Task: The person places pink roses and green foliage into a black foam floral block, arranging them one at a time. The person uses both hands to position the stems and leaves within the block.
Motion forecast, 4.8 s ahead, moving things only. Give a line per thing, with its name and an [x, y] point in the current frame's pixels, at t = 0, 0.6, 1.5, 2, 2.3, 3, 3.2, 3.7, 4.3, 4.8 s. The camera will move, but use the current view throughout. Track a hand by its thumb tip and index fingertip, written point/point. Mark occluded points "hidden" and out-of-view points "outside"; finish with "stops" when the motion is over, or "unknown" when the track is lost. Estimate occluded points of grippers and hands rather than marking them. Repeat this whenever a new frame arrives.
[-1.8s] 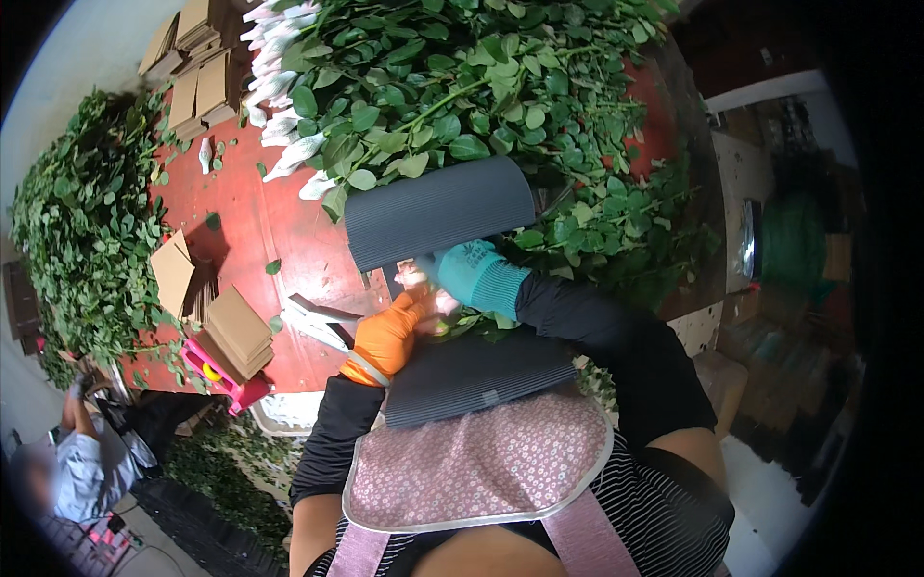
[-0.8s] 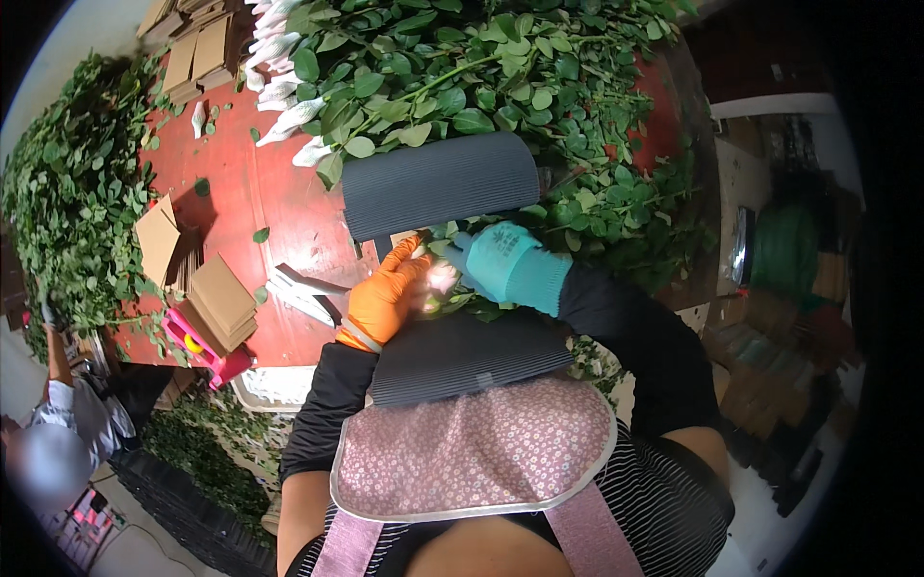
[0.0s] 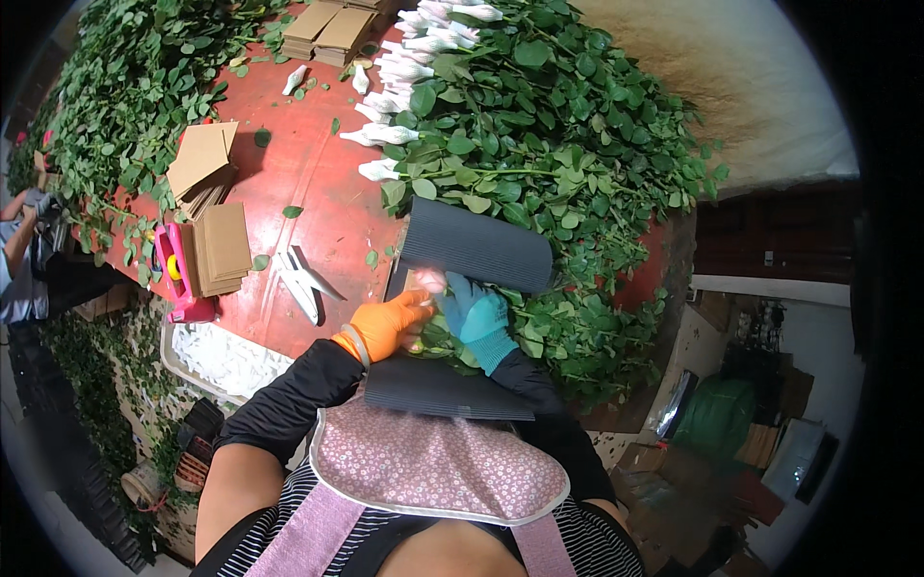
black corrugated wrapping sheet: [476, 245] [476, 245] [476, 245] [476, 245] [476, 245] [470, 241] [481, 217] [468, 232] [452, 352] [450, 340]
left hand: [423, 327]/[434, 304] [407, 323]/[419, 306] [395, 308]/[406, 299] [353, 314]/[382, 300] [384, 316]/[410, 303] [403, 301]/[415, 287] [411, 297]/[417, 285] [409, 302]/[422, 285] [399, 306]/[417, 287] [301, 276]/[304, 256]
right hand: [440, 298]/[450, 270] [438, 299]/[433, 271] [445, 320]/[442, 290] [442, 312]/[439, 279] [443, 311]/[439, 278] [549, 257]/[558, 227] [615, 264]/[606, 224] [607, 218]/[596, 201] [509, 298]/[478, 273] [425, 326]/[427, 282]

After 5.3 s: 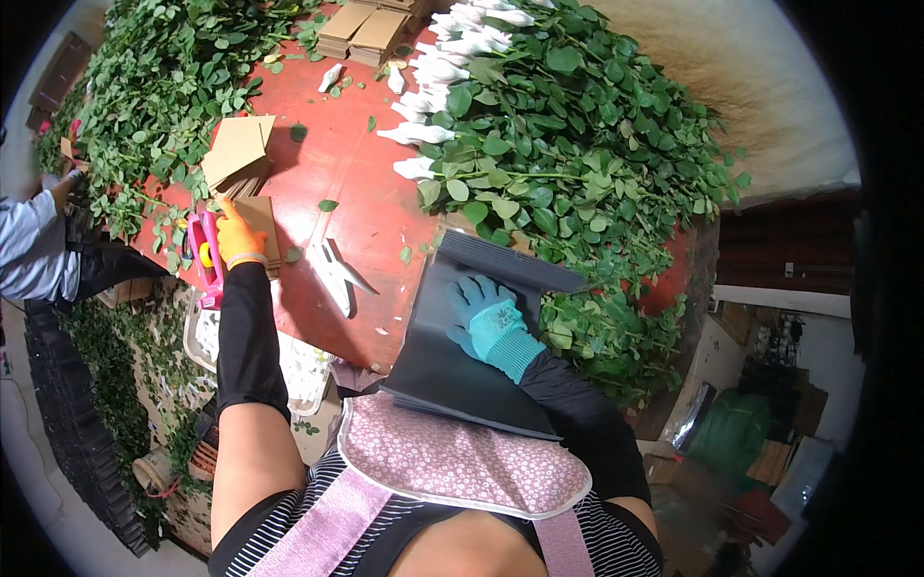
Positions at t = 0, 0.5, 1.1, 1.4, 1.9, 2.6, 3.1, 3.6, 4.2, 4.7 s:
black corrugated wrapping sheet: [465, 351] [479, 360] [485, 348] [473, 370] [451, 378] [451, 362] [454, 360] [485, 335] [494, 316] [493, 324]
brown cardboard card: [257, 228] [402, 280] [461, 293] [452, 306] [450, 304] [455, 307] [460, 307] stops
left hand: [260, 235]/[222, 199] [369, 277]/[377, 260] [447, 318]/[447, 309] [425, 326]/[416, 311] [432, 348]/[443, 330] [434, 326]/[452, 301] [440, 322]/[462, 288] [434, 318]/[458, 278] [435, 319]/[454, 279] [429, 322]/[449, 284]
right hand: [456, 330]/[457, 285] [467, 335]/[466, 293] [482, 339]/[472, 308] [454, 339]/[452, 291] [453, 328]/[445, 294] [454, 339]/[458, 303] [452, 335]/[457, 297] [463, 403]/[453, 349] [485, 367]/[488, 343] [530, 200]/[520, 176]

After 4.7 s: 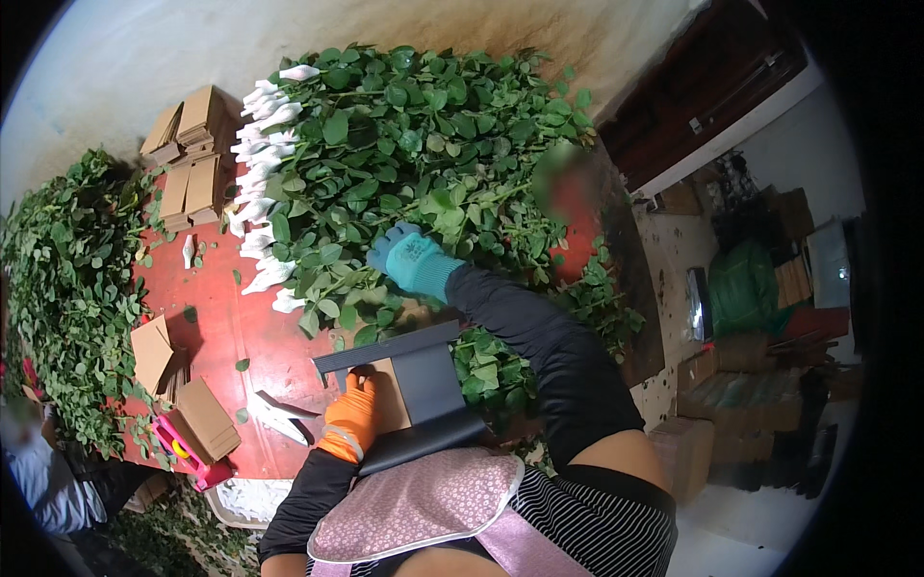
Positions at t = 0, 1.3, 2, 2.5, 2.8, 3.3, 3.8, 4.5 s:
long-stemmed rose with netted bud: [384, 248] [407, 154] hidden hidden hidden hidden hidden hidden
bunch of leafy roses with netted buds: hidden hidden [341, 264] [359, 283] [375, 293] [373, 239] [408, 201] [384, 303]
left hand: [374, 414]/[370, 376] [374, 402]/[375, 383] [379, 400]/[381, 385] [377, 400]/[379, 384] [376, 403]/[378, 386] [376, 413]/[375, 380] [279, 318]/[284, 286] [343, 334]/[343, 311]
right hand: [392, 266]/[372, 251] [402, 155]/[371, 139] [355, 255]/[332, 234] [381, 286]/[373, 271] [398, 299]/[391, 284] [410, 246]/[397, 225] [442, 207]/[429, 179] [369, 240]/[379, 220]

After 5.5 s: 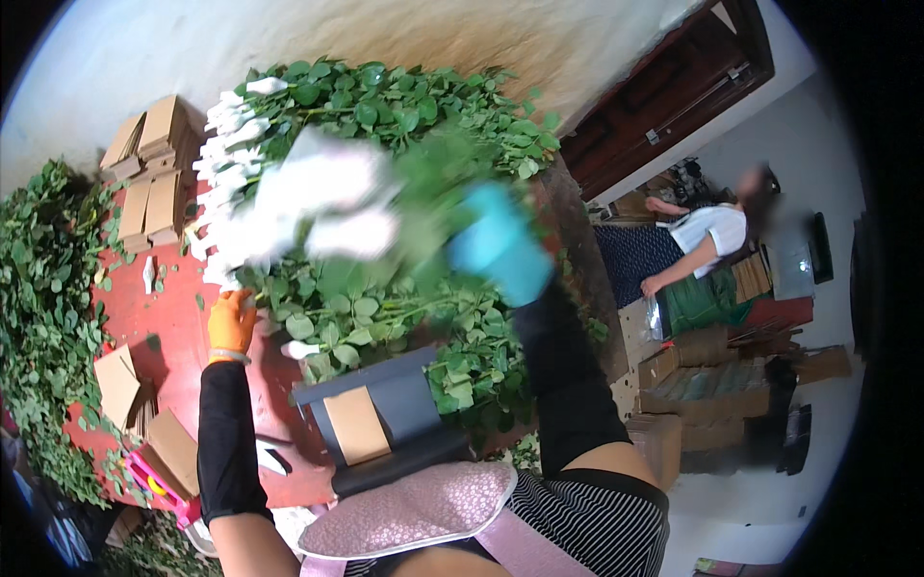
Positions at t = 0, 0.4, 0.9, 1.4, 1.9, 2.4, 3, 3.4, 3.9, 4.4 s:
bunch of pink leafy roses: [404, 202] [545, 229] [492, 347] [434, 413] [411, 408] [479, 385] [397, 412] [391, 420] stops
left hand: [242, 313]/[241, 295] [323, 451]/[330, 439] [369, 443]/[374, 435] [367, 461]/[376, 444] [361, 452]/[374, 440] [359, 456]/[378, 444] [358, 454]/[353, 451] [339, 447]/[346, 438] [350, 444]/[357, 419] [346, 442]/[354, 426]
right hand: [436, 243]/[436, 226] [582, 268]/[570, 240] [511, 365]/[501, 337] [475, 410]/[467, 397] [451, 408]/[452, 396] [528, 380]/[508, 360] [432, 401]/[418, 385] [425, 412]/[409, 401] [402, 398]/[401, 382] [401, 410]/[396, 391]

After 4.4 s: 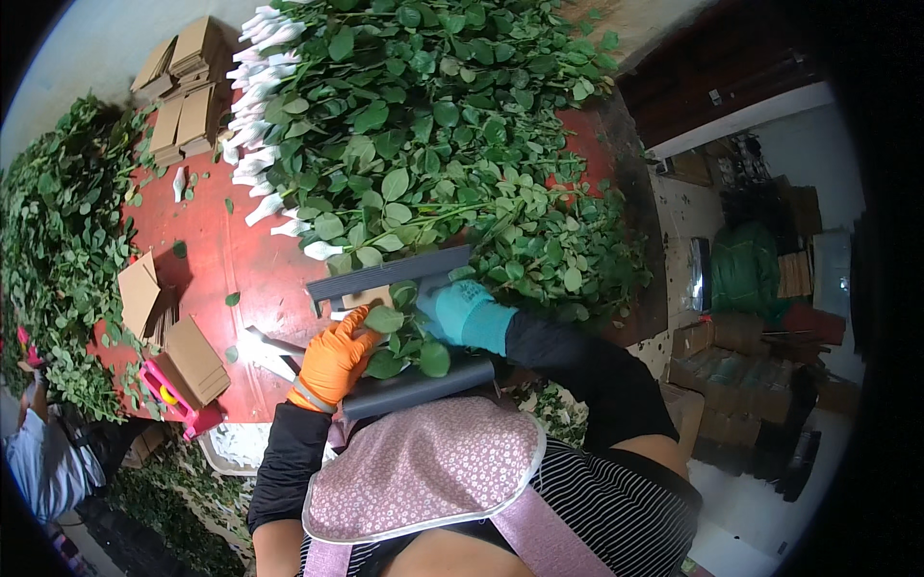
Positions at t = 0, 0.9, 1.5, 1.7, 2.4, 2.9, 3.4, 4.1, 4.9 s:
bunch of pink leafy roses: [413, 335] [390, 332] stops
long-stemmed pink rose: [411, 231] [413, 218] [450, 271] [433, 283] [434, 289] [439, 283] [419, 287] stops
white foam net sleeve: [322, 251] [324, 250] [368, 295] [349, 310] [371, 305] [374, 298] [328, 353] [310, 365] hidden
left hand: [366, 353]/[377, 336] [365, 355]/[382, 330] [376, 352]/[383, 317] [371, 354]/[379, 317] [373, 351]/[378, 328] [385, 320]/[382, 313] [317, 348]/[321, 327] [291, 343]/[294, 340] [364, 366]/[357, 365]
right hand: [430, 325]/[428, 304] [470, 216]/[464, 206] [514, 274]/[509, 267] [501, 263]/[489, 242] [412, 295]/[404, 286] [416, 297]/[410, 287] [416, 304]/[404, 285] [403, 324]/[397, 311] [421, 341]/[415, 330]

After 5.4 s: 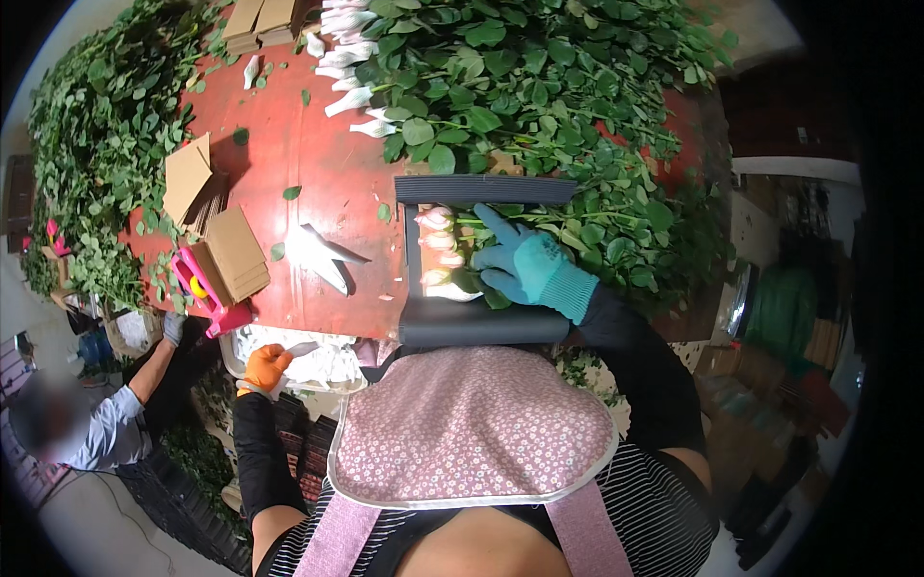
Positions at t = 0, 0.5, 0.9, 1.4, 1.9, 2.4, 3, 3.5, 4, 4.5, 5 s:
white foam net sleeve: [452, 293] [452, 293] [446, 297] [445, 298] [363, 325] hidden hidden hidden hidden hidden hidden
peach-pink rose: [462, 293] [462, 293] [470, 289] [469, 291] [453, 291] [483, 289] [490, 264] [479, 253] [480, 249] stops
left hand: [290, 356]/[286, 358] [414, 295]/[420, 281] [437, 297]/[425, 293] [437, 295]/[432, 295] [343, 321]/[338, 326] [361, 306]/[349, 302] [472, 286]/[469, 277] [480, 271]/[473, 285] [486, 273]/[464, 255] [487, 261]/[481, 259] [489, 262]/[473, 252]
right hand: [491, 278]/[483, 264] [489, 288]/[489, 276] [493, 291]/[481, 267] [489, 289]/[487, 270] [487, 292]/[495, 286] [510, 290]/[501, 275] [513, 268]/[510, 252] [508, 265]/[512, 259] [498, 283]/[503, 268] [496, 272]/[503, 264] [494, 272]/[501, 261]

